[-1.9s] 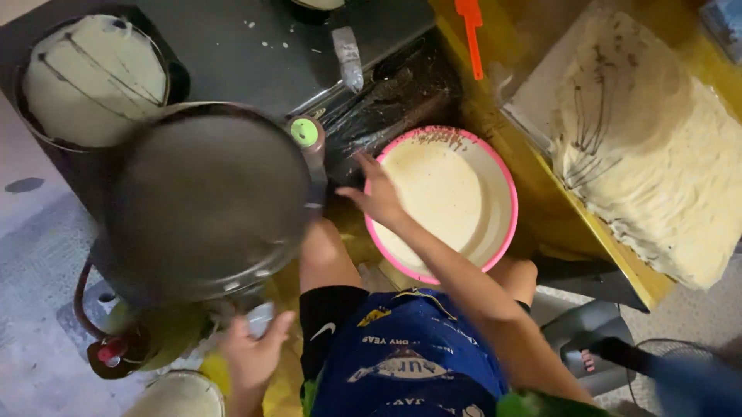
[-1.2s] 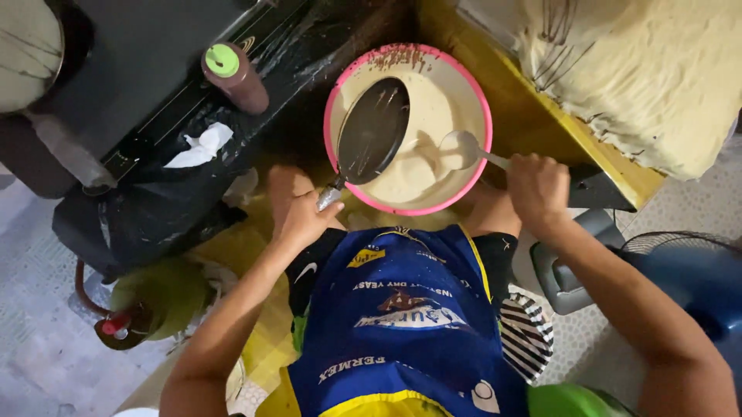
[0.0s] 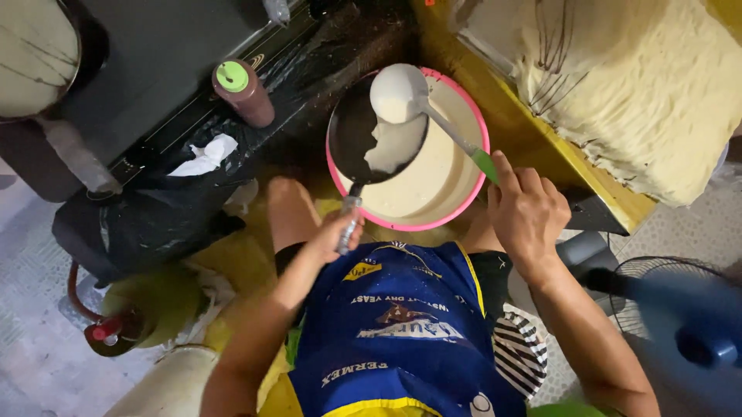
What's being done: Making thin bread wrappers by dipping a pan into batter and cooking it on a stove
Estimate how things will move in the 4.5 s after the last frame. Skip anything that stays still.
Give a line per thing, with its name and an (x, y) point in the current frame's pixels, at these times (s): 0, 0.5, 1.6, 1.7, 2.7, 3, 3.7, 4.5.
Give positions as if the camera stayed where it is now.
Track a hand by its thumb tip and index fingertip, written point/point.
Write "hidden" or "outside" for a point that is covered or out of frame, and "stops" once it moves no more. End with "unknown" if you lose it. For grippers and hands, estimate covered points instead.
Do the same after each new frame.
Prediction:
black frying pan with taped handle: (378, 130) (414, 133) (439, 159) (438, 157) (399, 138) (399, 144) (388, 125) outside
ladle with green handle: (444, 125) (438, 155) (486, 148) (487, 146) (456, 200) (441, 219) (449, 222) (449, 222)
left hand: (358, 207)/(360, 221) (391, 187)/(384, 207) (412, 236)/(401, 246) (411, 238)/(403, 246) (337, 208)/(317, 194) (338, 201)/(317, 186) (342, 192)/(328, 191) outside
right hand: (501, 183)/(499, 155) (487, 207)/(490, 183) (529, 211)/(531, 183) (531, 209)/(532, 181) (476, 216)/(487, 219) (457, 237)/(457, 239) (411, 113)/(407, 97) outside

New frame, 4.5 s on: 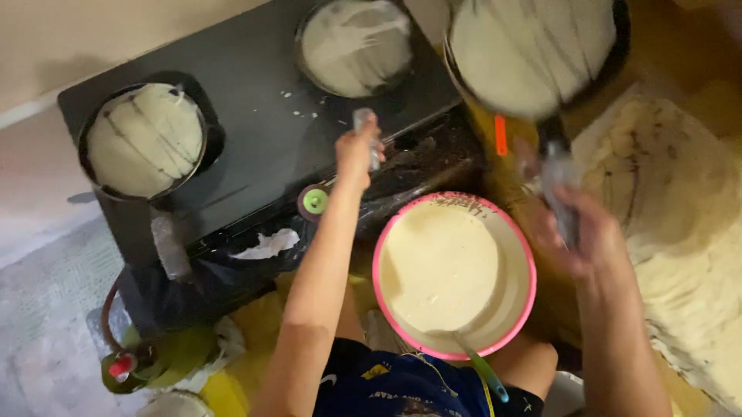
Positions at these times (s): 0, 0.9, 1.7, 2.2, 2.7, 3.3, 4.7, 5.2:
black frying pan with taped handle: (355, 46) (373, 135) stops
black frying pan with taped handle: (533, 46) (660, 219) (496, 149) (188, 227) (348, 266) (446, 310) (422, 299) (439, 282)
squeeze bottle with green cap: (315, 203) (315, 203) (315, 203) (327, 209) (438, 298) (516, 342) (346, 194) (346, 194)
ladle with green handle: (477, 360) (477, 360) (477, 360) (477, 360) (477, 360) (477, 360) (477, 345) (525, 343)
left hand: (374, 118)/(376, 134) (415, 295)/(414, 316) (452, 327)/(442, 286) (259, 346)/(254, 345) (337, 358)/(326, 371) (404, 376)/(392, 381) (381, 358)/(356, 367) (386, 321)/(359, 320)
right hand: (555, 191)/(535, 188) (656, 317)/(684, 288) (501, 276)/(512, 271) (305, 243)/(347, 193) (393, 299)/(422, 257) (479, 352)/(508, 331) (499, 373)/(505, 374) (577, 403)/(577, 382)

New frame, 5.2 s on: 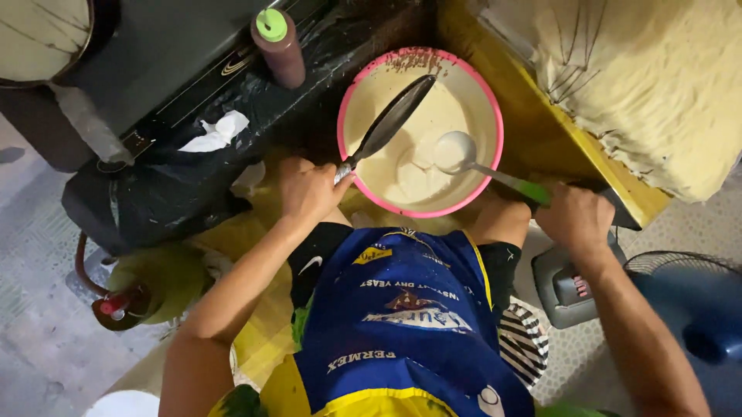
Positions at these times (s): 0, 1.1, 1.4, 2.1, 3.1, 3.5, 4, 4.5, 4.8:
black frying pan with taped handle: (397, 116) (402, 96) (432, 104) (446, 128) (415, 94) (424, 114) (426, 106) (409, 134) (405, 46)
black frying pan with taped handle: (37, 30) (37, 30) (37, 30) (37, 30) (37, 30) (37, 30) (37, 30) (37, 30) outside
ladle with green handle: (493, 174) (461, 119) (453, 132) (513, 109) (515, 124) (461, 195) (455, 201) (458, 204) (460, 206)
left hand: (354, 176)/(327, 183) (375, 184)/(379, 199) (389, 170)/(388, 193) (394, 198)/(389, 210) (377, 178)/(365, 182) (357, 177)/(341, 168) (346, 170)/(338, 169) (303, 155)/(311, 153) (250, 121)/(251, 115)
right hand: (543, 205)/(542, 192) (532, 185)/(523, 150) (512, 197)/(507, 161) (540, 184)/(553, 153) (535, 185)/(547, 164) (474, 213)/(484, 205) (459, 211)/(468, 207) (178, 138)/(198, 147) (14, 77)/(24, 95)

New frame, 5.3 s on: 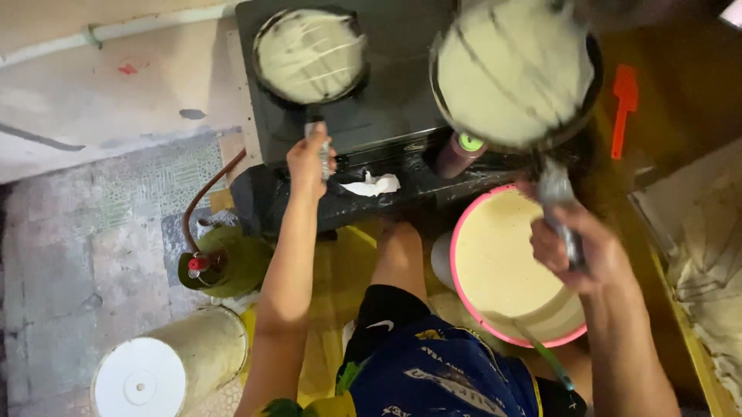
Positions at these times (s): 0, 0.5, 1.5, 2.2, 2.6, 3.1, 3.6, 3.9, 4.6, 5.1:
black frying pan with taped handle: (515, 72) (677, 252) (639, 154) (352, 165) (485, 244) (526, 274) (373, 159) (268, 145) (511, 155) (559, 178)
squeeze bottle with green cap: (460, 154) (460, 154) (460, 154) (460, 146) (527, 298) (584, 331) (494, 187) (430, 154) stops
tray stacked with thin wrappers: (705, 261) (705, 261) (705, 261) (705, 261) (705, 261) (705, 261) (705, 261) (705, 261) (705, 261) (731, 290)
left hand: (325, 127)/(332, 139) (292, 184)/(291, 195) (515, 290)/(516, 259) (358, 275)/(344, 279) (437, 310)/(418, 320) (469, 328)/(447, 341) (374, 278)/(371, 284) (326, 284)/(323, 282) (481, 283)/(484, 265) (533, 287)/(531, 278)
right hand: (556, 216)/(520, 190) (647, 368)/(635, 348) (615, 274)/(632, 276) (434, 155)/(476, 135) (507, 309)/(528, 273) (563, 333)/(587, 302) (468, 200)/(511, 169) (407, 178)/(447, 145) outside outside

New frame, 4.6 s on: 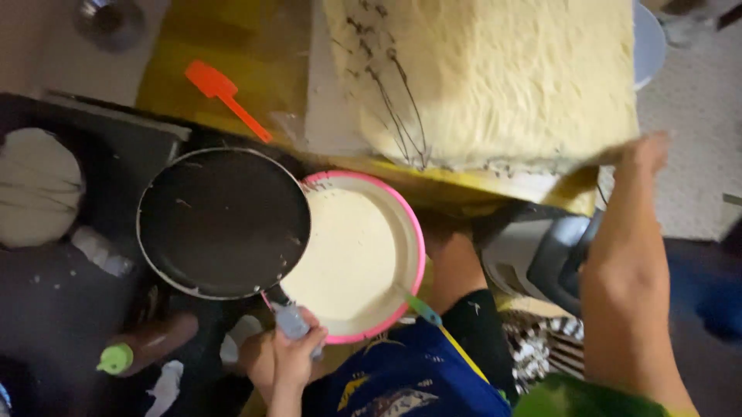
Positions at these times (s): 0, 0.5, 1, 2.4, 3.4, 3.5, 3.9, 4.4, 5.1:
black frying pan with taped handle: (224, 222) (270, 184) (231, 252) (286, 299) (327, 286) (327, 297) (328, 283) (352, 280) (293, 294)
ladle with green handle: (415, 303) (415, 303) (415, 303) (357, 284) (364, 260) (371, 251) (382, 235) (364, 259) (410, 270)
tray stacked with thin wrappers: (481, 75) (466, 75) (420, 104) (440, 141) stops
left hand: (322, 332)/(308, 319) (343, 295)/(334, 292) (330, 351)/(316, 347) (291, 347)/(302, 365) (330, 328)/(342, 343) (328, 332)/(335, 349) (332, 351)/(334, 362) (358, 358)/(364, 369) (292, 382)/(275, 382)
right hand: (627, 139)/(655, 135) (645, 139)/(627, 168) (541, 162)/(539, 180) (439, 309)/(413, 289) (432, 303)/(415, 277) (433, 292)/(422, 267) (438, 287)/(433, 259) (426, 307)/(418, 276) (444, 312)/(439, 284)

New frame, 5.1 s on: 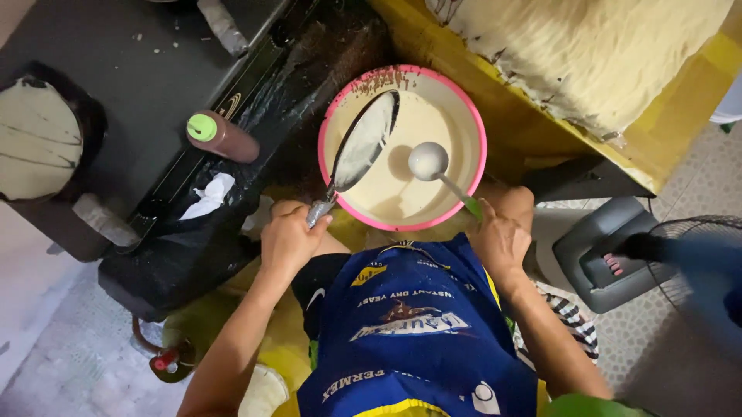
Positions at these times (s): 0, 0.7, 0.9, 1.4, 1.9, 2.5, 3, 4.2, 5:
black frying pan with taped handle: (218, 21) (218, 21) (218, 21) (218, 21) outside outside outside (325, 11) (198, 206)
black frying pan with taped handle: (366, 139) (385, 159) (371, 143) (330, 154) (324, 132) outside outside stops
squeeze bottle with green cap: (223, 137) (223, 137) (223, 137) (223, 137) (223, 137) (223, 137) (223, 137) (223, 137) (261, 123)
ladle with green handle: (453, 188) (445, 214) (437, 218) (446, 224) (446, 224) (446, 224) (446, 224) hidden hidden
left hand: (330, 222)/(310, 221) (328, 221)/(324, 225) (333, 215)/(323, 222) (342, 231)/(339, 258) (327, 204)/(334, 236) (212, 11)/(234, 32) (212, 51)/(225, 88) (427, 189)/(399, 147) (260, 294)/(256, 310)
right hand: (476, 226)/(481, 202) (447, 229)/(444, 221) (436, 214)/(440, 205) (203, 103)/(209, 101) outside/(206, 25) (492, 91)/(481, 81) (669, 112)/(675, 114) (424, 133)/(404, 154) (247, 144)/(261, 100)

